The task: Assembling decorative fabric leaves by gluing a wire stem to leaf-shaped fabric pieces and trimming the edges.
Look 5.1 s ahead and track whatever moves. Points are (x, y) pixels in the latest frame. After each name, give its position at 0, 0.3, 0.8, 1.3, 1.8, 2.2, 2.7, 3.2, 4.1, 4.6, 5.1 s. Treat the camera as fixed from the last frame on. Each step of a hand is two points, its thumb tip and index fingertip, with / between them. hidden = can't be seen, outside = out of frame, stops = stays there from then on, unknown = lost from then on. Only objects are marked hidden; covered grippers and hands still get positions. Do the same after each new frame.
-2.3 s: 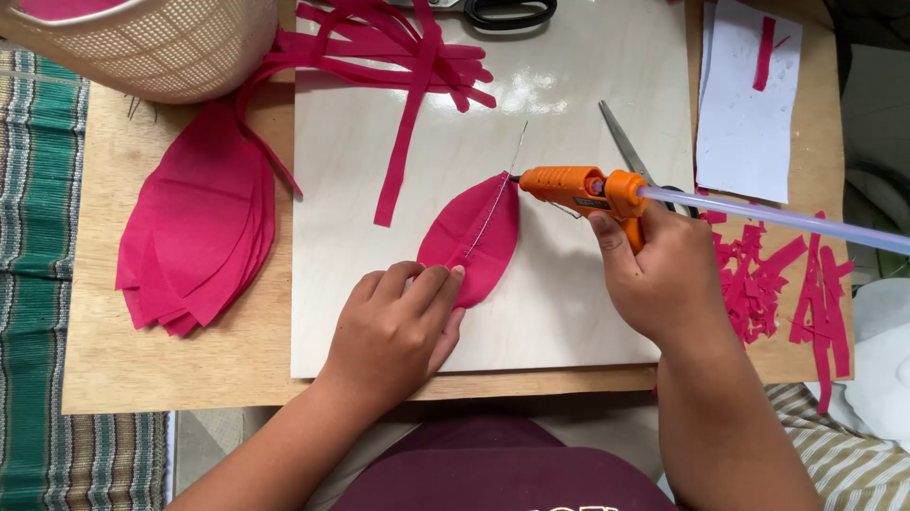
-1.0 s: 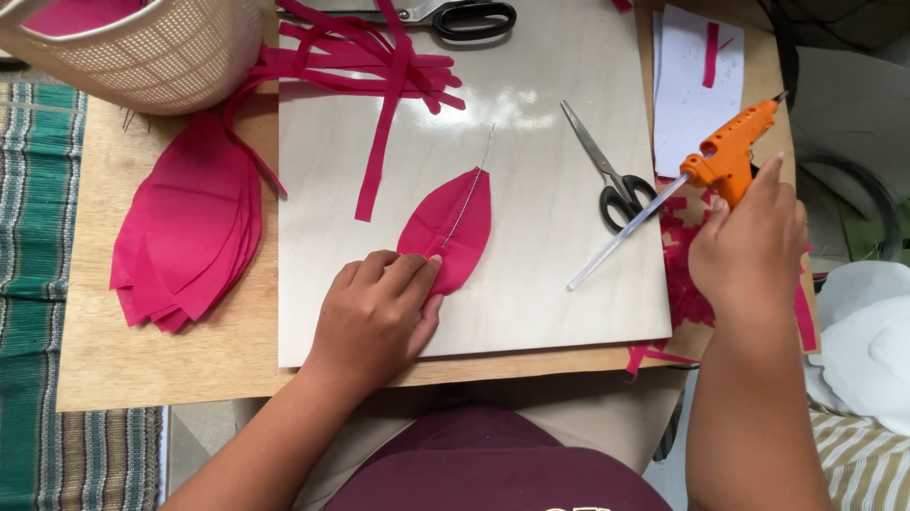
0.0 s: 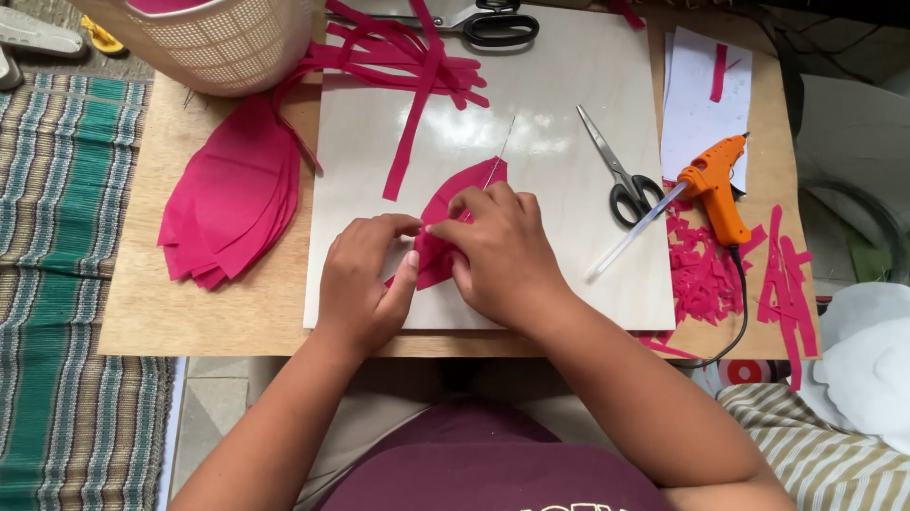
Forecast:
pink fabric leaf: (455, 216) (449, 217) (469, 221) (471, 218) (471, 216) (470, 217) (474, 215) (474, 214) (480, 214) stops
pink fabric strip: (428, 247) (435, 271) (487, 197) (489, 195) (490, 194) (489, 196) (491, 195) stops
left hand: (417, 253)/(419, 225) (415, 260)/(424, 226) (443, 271)/(454, 246) (448, 274)/(455, 244) (450, 277)/(456, 243) (456, 279)/(458, 243) (475, 276)/(457, 251) (469, 273)/(457, 251) (456, 264)/(463, 243) (451, 263)/(463, 240) (453, 258)/(467, 236)
right hand: (461, 255)/(441, 236) (457, 245)/(447, 235) (504, 186)/(505, 170) (512, 160)/(508, 152) (515, 165)/(512, 155) stops

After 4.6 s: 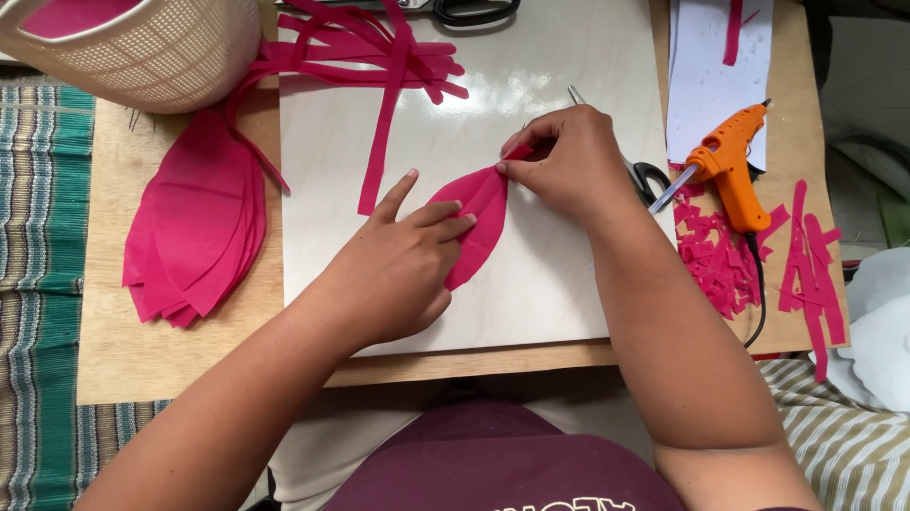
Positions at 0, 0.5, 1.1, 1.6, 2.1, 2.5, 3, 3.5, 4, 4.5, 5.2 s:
pink fabric leaf: (469, 224) (469, 223) (474, 225) (483, 227) (477, 232) (475, 232) (456, 235) (456, 234) (453, 235) (458, 230) (460, 223)
pink fabric strip: (481, 199) (481, 197) (484, 189) (493, 183) (483, 183) (487, 185) (468, 217) (465, 218) (464, 217) (464, 219) (466, 209)
left hand: (436, 282)/(449, 253) (438, 277)/(453, 249) (439, 262)/(456, 244) (434, 246)/(453, 244) (433, 245)/(453, 243) (434, 250)/(449, 249) (395, 295)/(434, 268) (401, 298)/(437, 263) (399, 310)/(439, 259) (428, 286)/(440, 251) (442, 286)/(462, 220)
right hand: (506, 170)/(502, 158) (503, 168)/(503, 158) (505, 171)/(503, 161) (511, 170)/(505, 158) (497, 183)/(506, 160) (506, 176)/(505, 160) (505, 176)/(506, 164) (497, 186)/(506, 166) (499, 183)/(509, 162) (480, 207)/(520, 154) (484, 205)/(519, 156)

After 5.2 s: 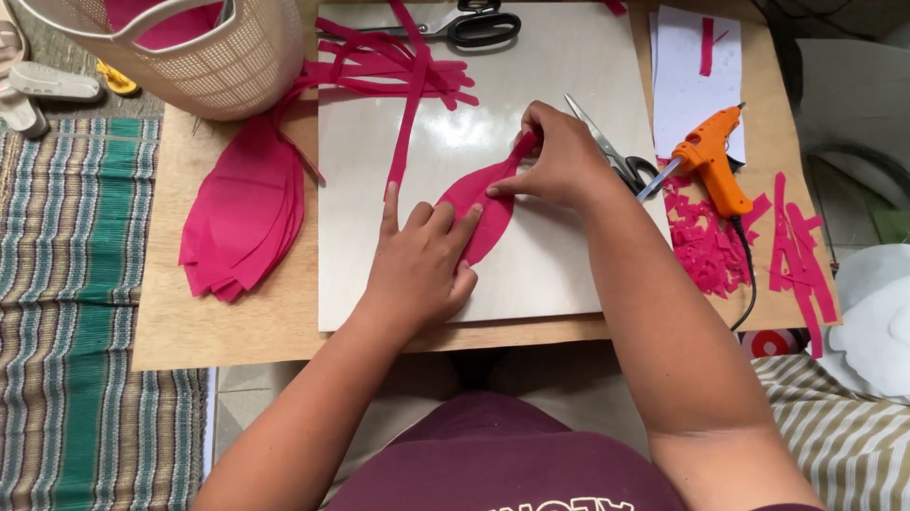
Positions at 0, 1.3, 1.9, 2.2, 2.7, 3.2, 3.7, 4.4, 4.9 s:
pink fabric leaf: (475, 212) (476, 216) (477, 217) (485, 235) (477, 232) (469, 233) (462, 237) (466, 232) (467, 230)
pink fabric strip: (481, 199) (488, 197) (486, 193) (496, 198) (488, 200) (481, 207) (468, 226) stops
small black-handled scissors: (616, 156) (616, 156) (616, 156) (616, 156) (616, 156) (616, 156) (617, 152) (595, 172) (568, 177)
left hand: (460, 266)/(477, 210) (454, 270)/(470, 217) (466, 271)/(472, 218) (485, 200)/(479, 176) (506, 181)/(506, 142) (505, 179)/(503, 164) (486, 165)/(493, 156) (479, 157)/(490, 152) (487, 150)/(493, 143)
right hand: (496, 196)/(526, 151) (518, 166)/(533, 146) (519, 161)/(526, 136) (522, 154)/(519, 124) (534, 53)/(528, 32) (649, 35)/(619, 40) (642, 189)/(643, 160) (624, 206)/(599, 156) (592, 200)/(573, 159)

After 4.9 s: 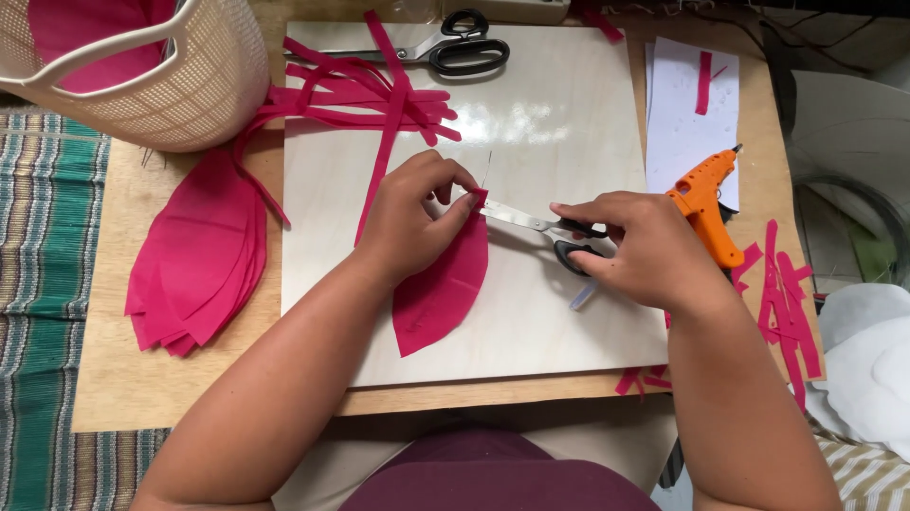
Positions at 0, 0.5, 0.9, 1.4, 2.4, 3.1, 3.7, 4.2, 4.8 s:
pink fabric leaf: (442, 282) (440, 287) (440, 289) (441, 287) (430, 307) (487, 307) (479, 316) (544, 346) (559, 353)
thin wire stem: (489, 168) (483, 168) (486, 170) (491, 169) (469, 212) (590, 279) (617, 310) (621, 339) (662, 377)
pink fabric strip: (442, 274) (441, 277) (441, 279) (443, 278) (434, 301) (491, 302) hidden hidden hidden
small black-handled scissors: (552, 230) (548, 230) (549, 231) (545, 231) (540, 167) (575, 193) stops
short pink fabric piece: hidden hidden hidden hidden (444, 159) (464, 195) stops
left hand: (466, 198)/(472, 192) (465, 195)/(471, 190) (468, 195)/(473, 192) (477, 198)/(480, 196) (439, 170)/(435, 163) (482, 198)/(478, 163) (374, 199)/(492, 196) (588, 342)/(588, 350) (597, 366)/(596, 379)
right hand: (576, 255)/(558, 209) (572, 250)/(554, 209) (576, 248)/(558, 212) (569, 248)/(552, 211) (542, 198)/(523, 178) (616, 262)/(604, 272) (656, 289)/(638, 303) (653, 326)/(644, 332) (622, 360)/(630, 372)

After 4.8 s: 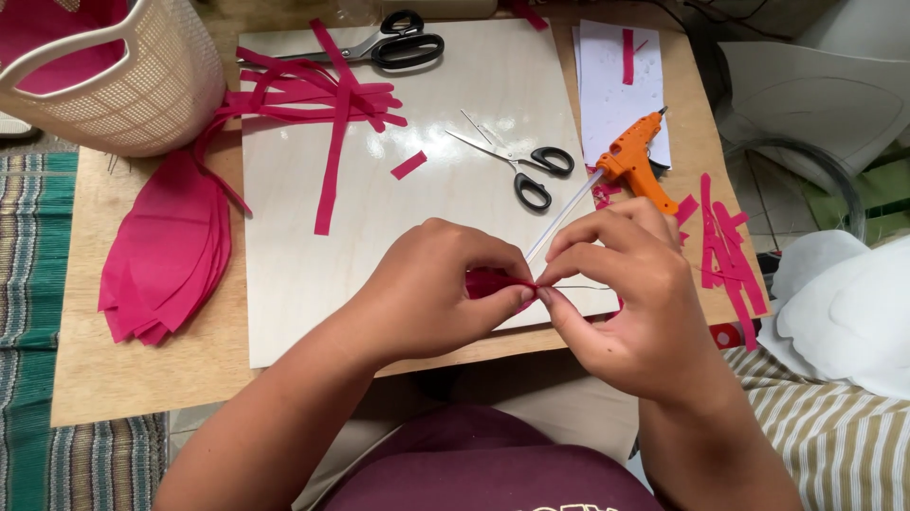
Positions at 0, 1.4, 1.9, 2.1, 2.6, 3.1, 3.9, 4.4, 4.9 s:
pink fabric leaf: (486, 285) (389, 124) (331, 47) (297, 13) (387, 80) (401, 93) (409, 96) (412, 95) (368, 58)
thin wire stem: (569, 287) (438, 285) (381, 208) (348, 160) (393, 198) (413, 202) (416, 206) (416, 207) (414, 174)
pink fabric strip: hidden (390, 131) (342, 82) (305, 31) (386, 86) (404, 104) (411, 108) (413, 108) (374, 76)
small black-handled scissors: (518, 165) (523, 169) (527, 152) (504, 142) (482, 191) (480, 194) (479, 196) (482, 202) (472, 182)
left hand: (519, 291)/(523, 305) (431, 211)/(421, 160) (362, 117)/(358, 64) (324, 73)/(317, 16) (390, 117)/(401, 88) (410, 129)/(414, 101) (416, 134)/(421, 104) (419, 136)/(425, 105) (395, 105)/(386, 69)
right hand: (539, 281)/(543, 288) (529, 196)/(533, 180) (541, 171)/(544, 158) (526, 157)/(512, 137) (515, 201)/(474, 193) (505, 196)/(473, 197) (500, 203)/(474, 200) (507, 214)/(479, 205) (490, 203)/(474, 185)

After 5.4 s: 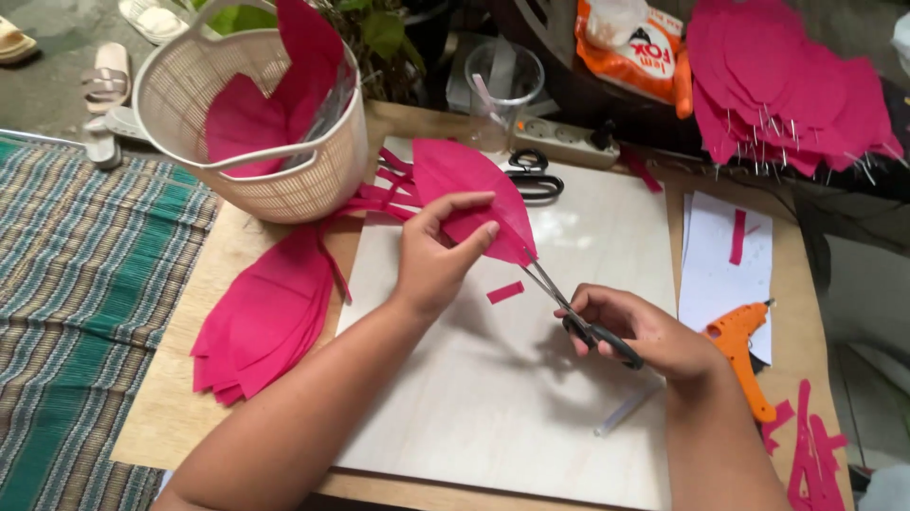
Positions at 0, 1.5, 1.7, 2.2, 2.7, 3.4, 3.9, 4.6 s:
pink fabric leaf: (473, 197) (496, 213) (497, 214) (497, 215) (494, 213) (492, 211) (498, 214) (511, 222)
pink fabric strip: (481, 207) (503, 225) (504, 226) (503, 226) (501, 225) (499, 222) (505, 227) (517, 238)
small black-handled scissors: (569, 309) (576, 299) (574, 300) (575, 299) (575, 298) (574, 298) (603, 268) (593, 260)
left hand: (498, 226)/(489, 190) (507, 237)/(497, 192) (510, 239)/(498, 193) (511, 240)/(500, 192) (509, 238)/(498, 192) (508, 235)/(494, 189) (511, 241)/(500, 194) (522, 255)/(518, 208)
right hand: (592, 344)/(570, 325) (595, 332)/(577, 322) (593, 332)/(577, 322) (593, 332)/(579, 321) (593, 333)/(580, 320) (593, 331)/(583, 318) (603, 304)/(626, 262) (570, 299)/(567, 292)

